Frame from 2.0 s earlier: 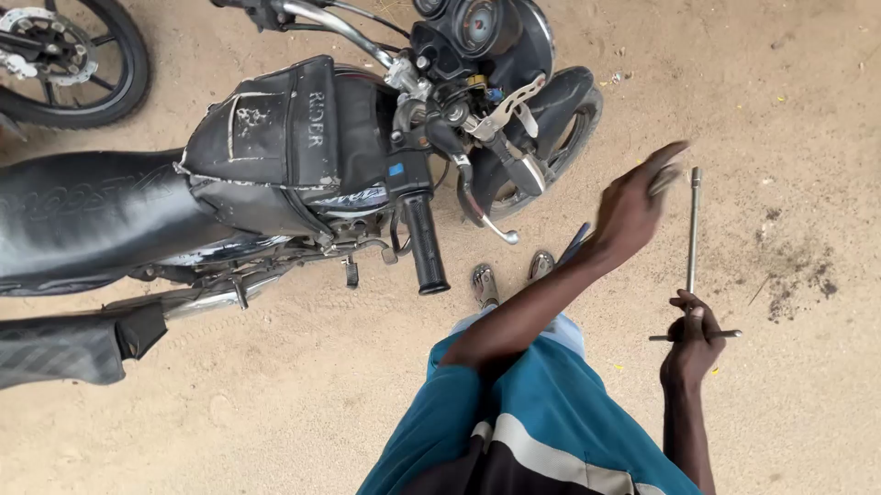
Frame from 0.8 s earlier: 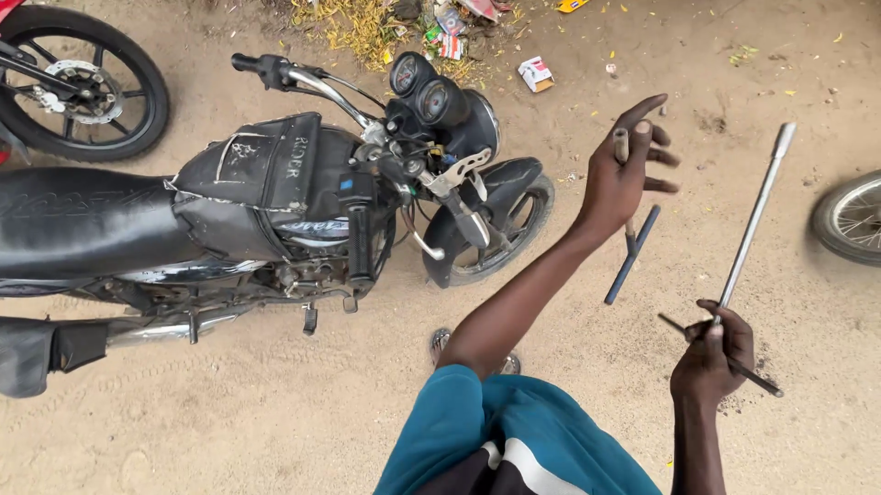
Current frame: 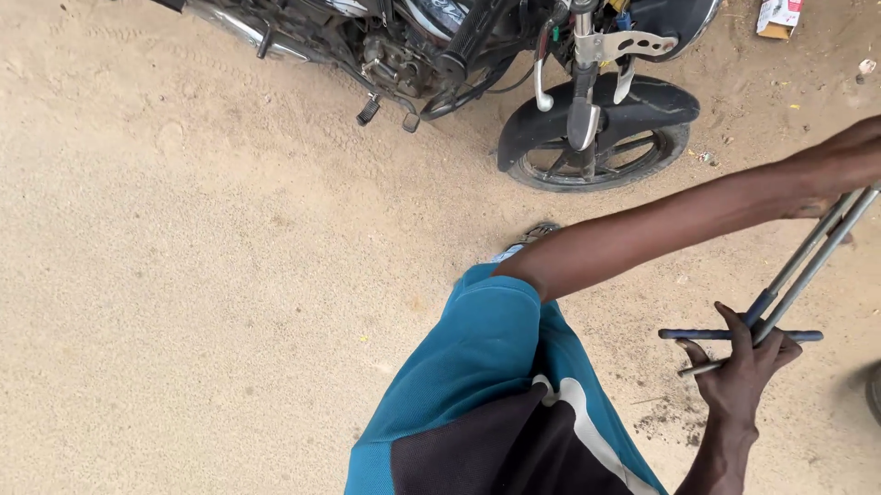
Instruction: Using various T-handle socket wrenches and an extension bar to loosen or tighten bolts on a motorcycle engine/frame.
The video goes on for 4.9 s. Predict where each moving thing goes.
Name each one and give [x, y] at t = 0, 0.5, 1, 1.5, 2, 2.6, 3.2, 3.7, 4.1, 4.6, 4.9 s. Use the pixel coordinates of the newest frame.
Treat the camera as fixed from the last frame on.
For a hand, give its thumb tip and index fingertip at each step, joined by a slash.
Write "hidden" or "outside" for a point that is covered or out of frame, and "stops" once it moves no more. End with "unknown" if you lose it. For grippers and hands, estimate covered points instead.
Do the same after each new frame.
all-steel T-handle socket wrench: [812, 268] [841, 239] [790, 295] [749, 304] [631, 297] [471, 291] [277, 268] [275, 256] [276, 279] [255, 433] [248, 484]
blue-grip T-handle socket wrench: [798, 258] [837, 217] [786, 281] [743, 306] [641, 295] [475, 292] [276, 267] [275, 256] [276, 279] [252, 417] [243, 463]
left hand: outside outside outside [758, 292]/[764, 299] [656, 301]/[650, 306] [496, 294]/[485, 291] [295, 266]/[287, 265] [292, 246]/[285, 257] [301, 270]/[305, 266] [281, 402]/[291, 400] [263, 443]/[273, 436]
right hand: [679, 342]/[720, 314] [758, 326]/[766, 337] [727, 386]/[693, 366] [652, 362]/[659, 363] [619, 463]/[660, 460] [538, 463]/[573, 444] outside [248, 352]/[264, 313] [205, 360]/[217, 351] outside/[209, 476] outside

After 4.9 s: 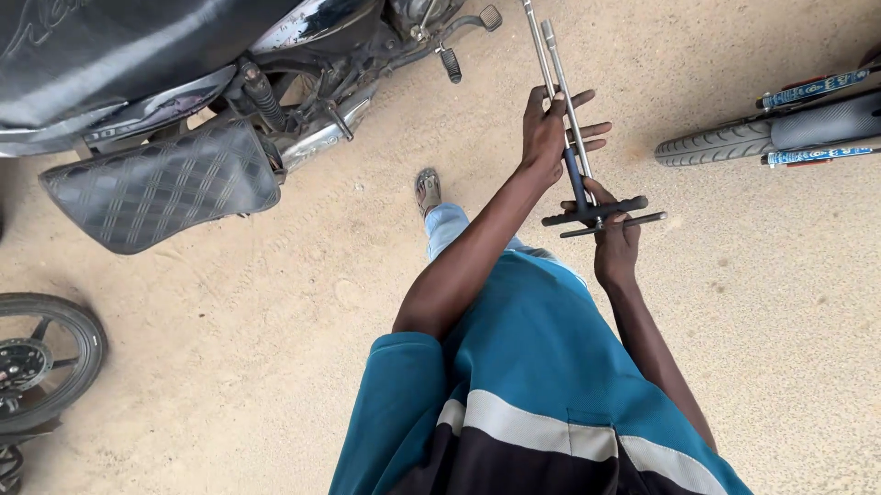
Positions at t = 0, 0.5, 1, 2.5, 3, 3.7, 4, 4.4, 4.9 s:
all-steel T-handle socket wrench: [574, 124] [627, 200] [575, 211] [581, 173] [470, 177] [468, 115] [488, 98] [487, 95] [474, 121]
blue-grip T-handle socket wrench: [557, 110] [394, 168] [332, 235] [352, 215] [318, 172] [330, 111] [343, 106] [341, 107] [348, 140]
left hand: [558, 93]/[558, 94] [397, 174]/[397, 159] [339, 232]/[337, 228] [357, 212]/[356, 208] [324, 178]/[320, 177] [337, 127]/[326, 117] [346, 121]/[336, 101] [340, 124]/[332, 108] [348, 143]/[337, 135]
right hand: [620, 210]/[590, 184] [647, 227]/[626, 216] [587, 252]/[585, 234] [567, 204]/[562, 231] [511, 220]/[502, 239] [504, 149]/[500, 162] [507, 122]/[502, 137] [508, 116]/[504, 130] [501, 152]/[494, 162]

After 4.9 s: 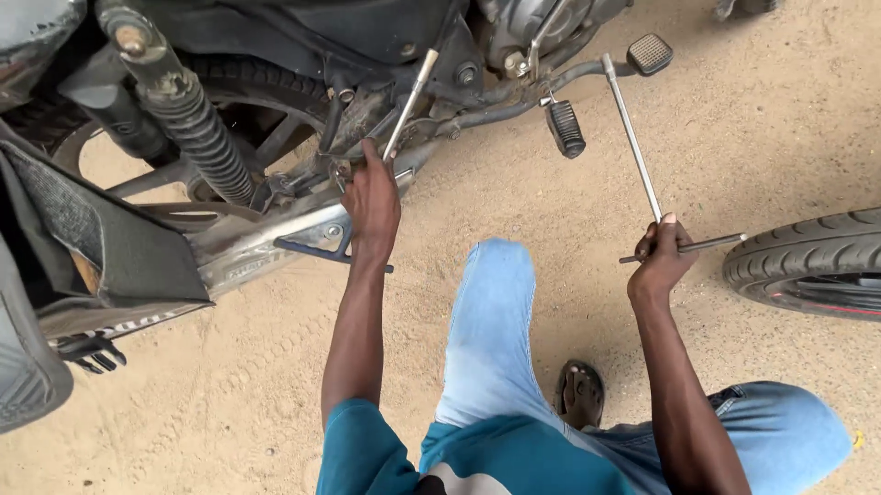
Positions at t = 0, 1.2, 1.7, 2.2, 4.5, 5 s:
all-steel T-handle socket wrench: [635, 148] [600, 242] stops
blue-grip T-handle socket wrench: [387, 154] [599, 156] [620, 135] [616, 128] [699, 73] [691, 51]
left hand: [387, 159]/[369, 143] [593, 136]/[620, 143] [598, 85]/[631, 91] [576, 35]/[594, 46] unknown
right hand: [672, 214]/[655, 231] [601, 308]/[604, 272] [672, 228]/[641, 238] [648, 211]/[655, 197] [730, 125]/[711, 153] [732, 123]/[712, 148]

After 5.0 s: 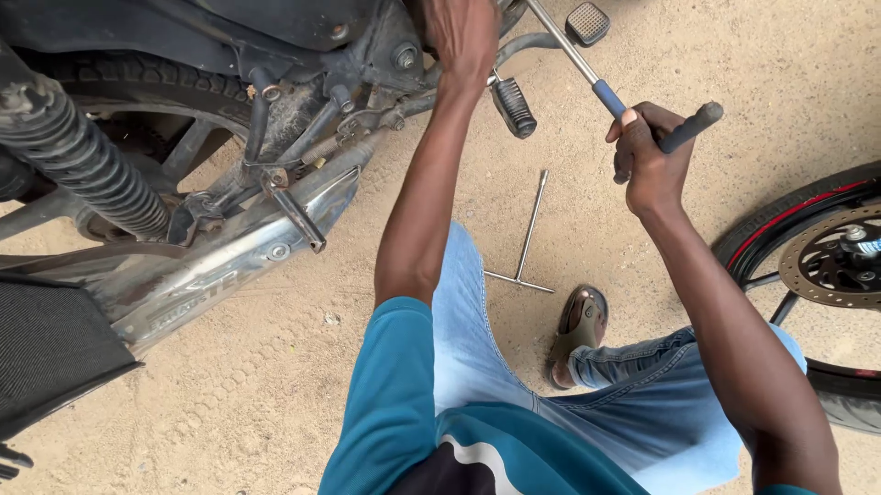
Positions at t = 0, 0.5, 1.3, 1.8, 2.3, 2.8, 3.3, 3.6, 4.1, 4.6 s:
blue-grip T-handle socket wrench: [571, 52] [566, 64] outside [781, 69] outside [607, 97] [564, 97] [555, 89] [552, 98] [553, 97]
left hand: outside/[476, 0] outside [405, 7]/outside [433, 14]/outside [466, 11]/[424, 8] [376, 5]/outside outside [379, 2]/[382, 1] [370, 4]/[372, 1] [368, 11]/[370, 7]
right hand: [626, 112]/[615, 139] [619, 126]/[610, 152] [806, 167]/[784, 189] [798, 159]/[766, 168] [794, 115]/[757, 126] [661, 144]/[650, 165] [607, 155]/[604, 170] [602, 156]/[601, 165] [596, 159]/[598, 165] [595, 162]/[603, 167]

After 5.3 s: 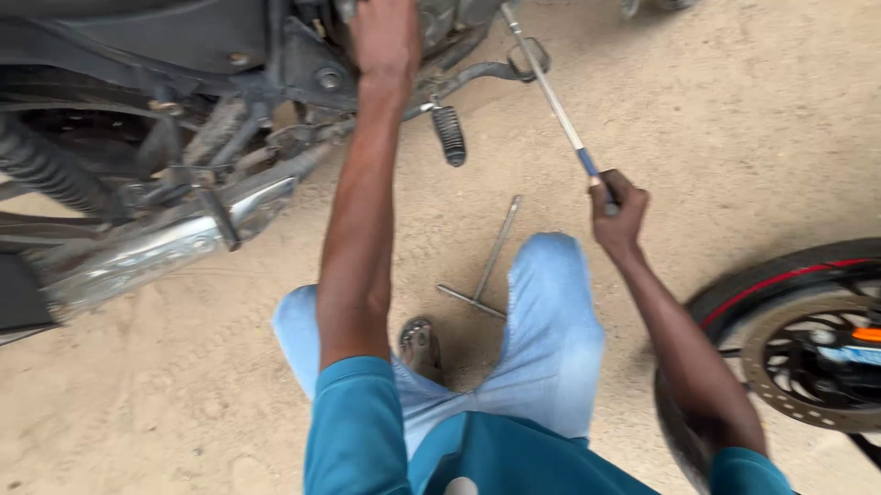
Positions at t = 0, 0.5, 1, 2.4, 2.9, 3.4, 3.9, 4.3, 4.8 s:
blue-grip T-handle socket wrench: [557, 107] [567, 110] [566, 102] [567, 102] [546, 120] [532, 113] [524, 112] stops
left hand: [398, 12]/[400, 7] [407, 15]/[410, 13] stops
right hand: [602, 179]/[598, 190] [605, 179]/[600, 197] [612, 175]/[603, 194] [619, 156]/[603, 174] [600, 174]/[592, 194] [575, 174]/[572, 192] stops

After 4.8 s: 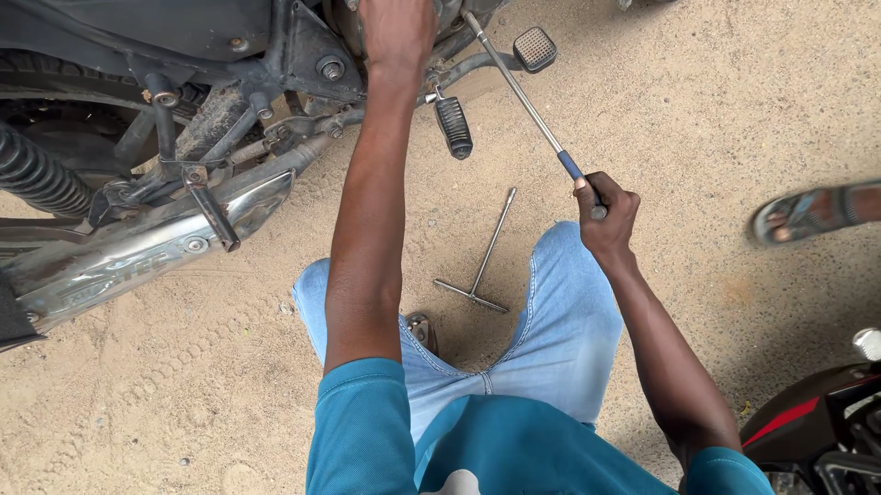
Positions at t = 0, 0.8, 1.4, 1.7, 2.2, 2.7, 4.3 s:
blue-grip T-handle socket wrench: [530, 110] [538, 116] [529, 116] [565, 127] [581, 102] [580, 91] [585, 88]
left hand: [419, 3]/[415, 10] [432, 1]/outside [415, 7]/outside outside outside outside/[415, 2] unknown
right hand: [577, 178]/[577, 193] [577, 184]/[577, 200] [572, 182]/[572, 195] [607, 187]/[602, 196] [620, 165]/[620, 178] [619, 155]/[618, 168] [624, 153]/[615, 174]

